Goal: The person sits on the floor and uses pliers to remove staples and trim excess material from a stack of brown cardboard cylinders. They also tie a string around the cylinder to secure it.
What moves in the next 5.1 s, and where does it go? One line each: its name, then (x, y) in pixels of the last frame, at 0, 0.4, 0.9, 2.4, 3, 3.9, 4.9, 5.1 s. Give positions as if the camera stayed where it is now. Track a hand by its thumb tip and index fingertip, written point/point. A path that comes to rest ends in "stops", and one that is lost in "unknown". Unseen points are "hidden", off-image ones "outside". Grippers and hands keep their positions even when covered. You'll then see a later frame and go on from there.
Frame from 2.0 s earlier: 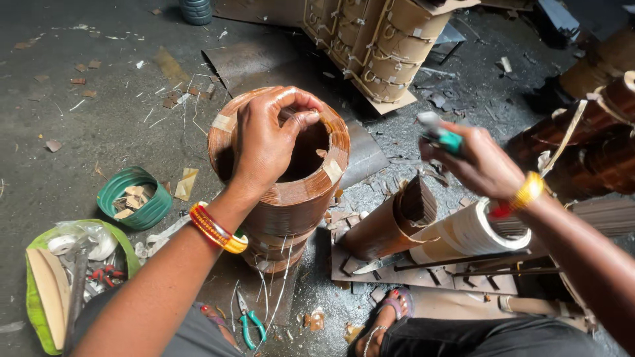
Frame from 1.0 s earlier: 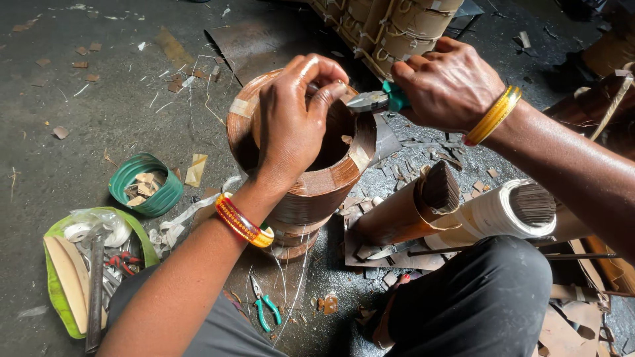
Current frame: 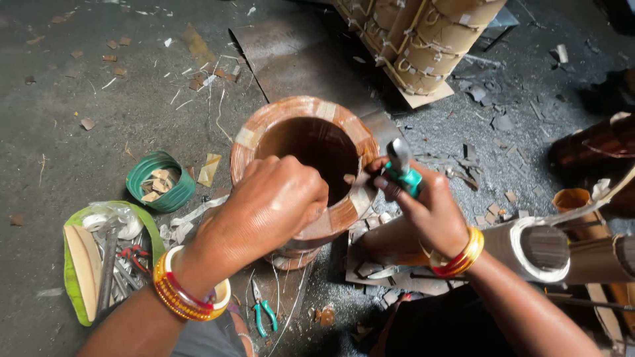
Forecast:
teal-handled cutting pliers: (403, 173) (407, 188) (395, 173) (400, 173) (393, 165) (389, 159) (386, 135) (388, 132)
left hand: (319, 206)/(317, 202) (327, 216)/(320, 213) (321, 206)/(314, 199) (314, 197)/(318, 192) (322, 191)/(311, 192) (326, 212)/(313, 198) (314, 181)/(304, 172) (286, 130)/(269, 74)
right hand: (382, 187)/(375, 168) (385, 193)/(379, 169) (378, 181)/(376, 159) (375, 177)/(375, 162) (372, 174)/(374, 149) (370, 165)/(374, 148) (363, 143)/(377, 130) (362, 142)/(382, 130)

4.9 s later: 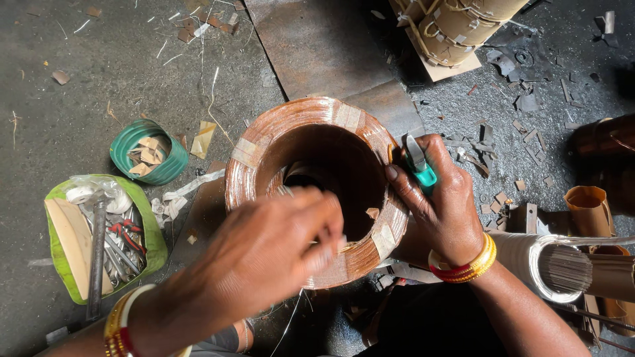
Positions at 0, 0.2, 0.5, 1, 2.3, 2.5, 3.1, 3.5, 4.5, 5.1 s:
large brown paper-wrapped coil cylinder: (316, 190) (320, 192) (326, 201) (348, 202) (372, 194) (374, 194) (360, 186) (358, 185) (364, 209) (357, 216)
teal-handled cutting pliers: (420, 166) (422, 160) (437, 170) (453, 207) (459, 228) (460, 228) (464, 229) (461, 229) (438, 269) (432, 249)
left hand: (331, 228)/(319, 216) (299, 159)/(280, 86) (281, 159)/(310, 105) (340, 199)/(409, 157) (349, 290)/(358, 274) (353, 311)/(366, 276) (341, 290)/(345, 267) (340, 282)/(345, 274) (397, 266)/(393, 250) (379, 249)/(386, 246)
right hand: (390, 173)/(409, 158) (388, 170)/(414, 155) (406, 182)/(429, 165) (407, 216)/(449, 183) (413, 230)/(460, 210) (415, 229)/(461, 210) (412, 221)/(458, 204) (411, 219)/(454, 195) (423, 254)/(440, 235) (431, 258)/(444, 241)

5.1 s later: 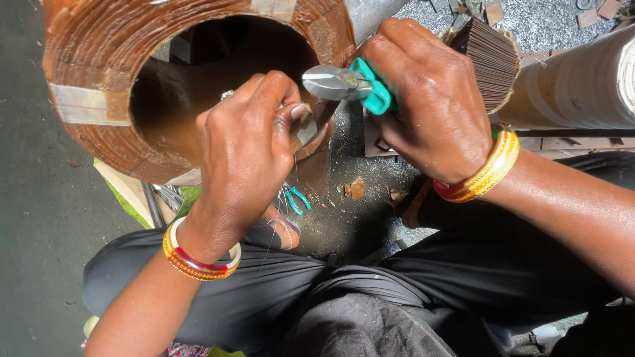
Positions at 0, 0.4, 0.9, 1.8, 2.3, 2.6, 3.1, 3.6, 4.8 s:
large brown paper-wrapped coil cylinder: (203, 69) (210, 75) (211, 72) (213, 68) (217, 63) (216, 54) (214, 40) (213, 40) (220, 52)
teal-handled cutting pliers: (359, 85) (369, 85) (367, 86) (372, 88) (375, 87) (378, 88) (379, 89) (378, 86) (371, 93)
left hand: (289, 111)/(288, 103) (276, 131)/(276, 116) (268, 167)/(265, 156) (265, 144)/(262, 142) (255, 165)/(251, 160) (261, 170)/(250, 159) (252, 170)/(243, 152) (259, 177)/(250, 167) (264, 151)/(259, 164)

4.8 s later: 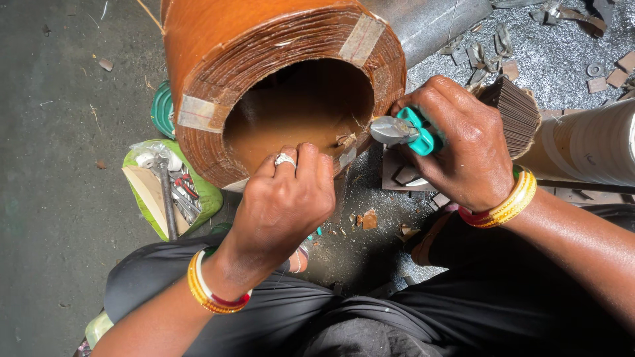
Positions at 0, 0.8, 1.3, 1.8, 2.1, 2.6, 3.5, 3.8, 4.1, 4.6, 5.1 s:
large brown paper-wrapped coil cylinder: (285, 84) (283, 86) (279, 86) (278, 89) (277, 90) (283, 84) (283, 84) (283, 84) (283, 84) (283, 84) (299, 70)
teal-handled cutting pliers: (411, 132) (418, 129) (422, 119) (429, 125) (431, 119) (416, 169) (398, 175) (395, 165) (392, 167) (413, 204) hidden
left hand: (308, 172)/(303, 183) (325, 171)/(314, 167) (314, 178)/(308, 171) (319, 187)/(325, 174) (321, 223)/(318, 188) (311, 247)/(305, 218) (350, 145)/(361, 122) (354, 161)/(367, 131) (358, 171)/(373, 143) (290, 204)/(286, 155) (274, 155)/(269, 158)
right hand: (408, 138)/(404, 106) (398, 122)/(405, 99) (381, 124)/(408, 103) (391, 117)/(402, 94) (392, 114)/(408, 112) (393, 164)/(399, 149) (375, 179)/(353, 179) (371, 169)/(360, 182) (367, 169)/(378, 185) (433, 211)/(429, 199) (441, 168)/(438, 151)

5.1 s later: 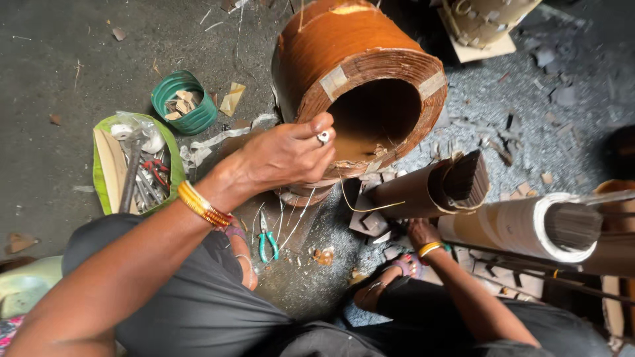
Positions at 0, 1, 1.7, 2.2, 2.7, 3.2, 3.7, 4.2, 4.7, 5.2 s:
large brown paper-wrapped coil cylinder: (357, 94) (339, 57) (331, 59) (338, 59) (336, 57) (328, 55) (333, 56) (333, 59) stops
left hand: (315, 147)/(310, 148) (366, 129)/(344, 88) (348, 128)/(332, 92) (355, 126)/(343, 88) (354, 121)/(367, 68) (236, 77)/(241, 55) (254, 123)/(261, 123) (238, 155)/(248, 156) (234, 156)/(244, 146) (234, 193)/(250, 175)
right hand: (404, 219)/(404, 206) (402, 219)/(407, 217) (393, 27)/(376, 43) (445, 3)/(425, 19) (336, 158)/(326, 149) (371, 95)/(363, 77) (364, 67)/(359, 80) (362, 68)/(356, 80) (307, 141)/(369, 119) (287, 129)/(352, 125)

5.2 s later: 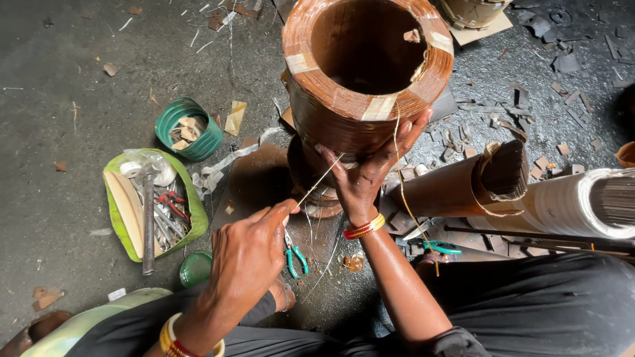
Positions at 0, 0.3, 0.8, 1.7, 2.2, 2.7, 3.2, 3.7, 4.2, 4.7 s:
large brown paper-wrapped coil cylinder: (365, 71) (363, 65) (364, 67) (367, 93) stops
small metal knife blade: (417, 231) (417, 231) (417, 231) hidden hidden (385, 213) (372, 179) (350, 220) (336, 259) (332, 219)
left hand: (280, 223)/(293, 202) (300, 237)/(315, 220) (328, 256)/(342, 245) (348, 195)/(346, 163) (349, 194)/(354, 165) (348, 198)/(353, 169) (344, 201)/(352, 177) (331, 263)/(340, 251) (309, 267)/(321, 255) (298, 275)/(308, 275)
right hand: (319, 147)/(401, 137) (317, 150)/(404, 128) (319, 150)/(406, 126) (433, 225)/(426, 203) (442, 218)/(432, 196) (416, 224)/(399, 202) (396, 198)/(389, 183) (384, 221)/(378, 212) (367, 256)/(367, 253) (359, 256)/(356, 251)

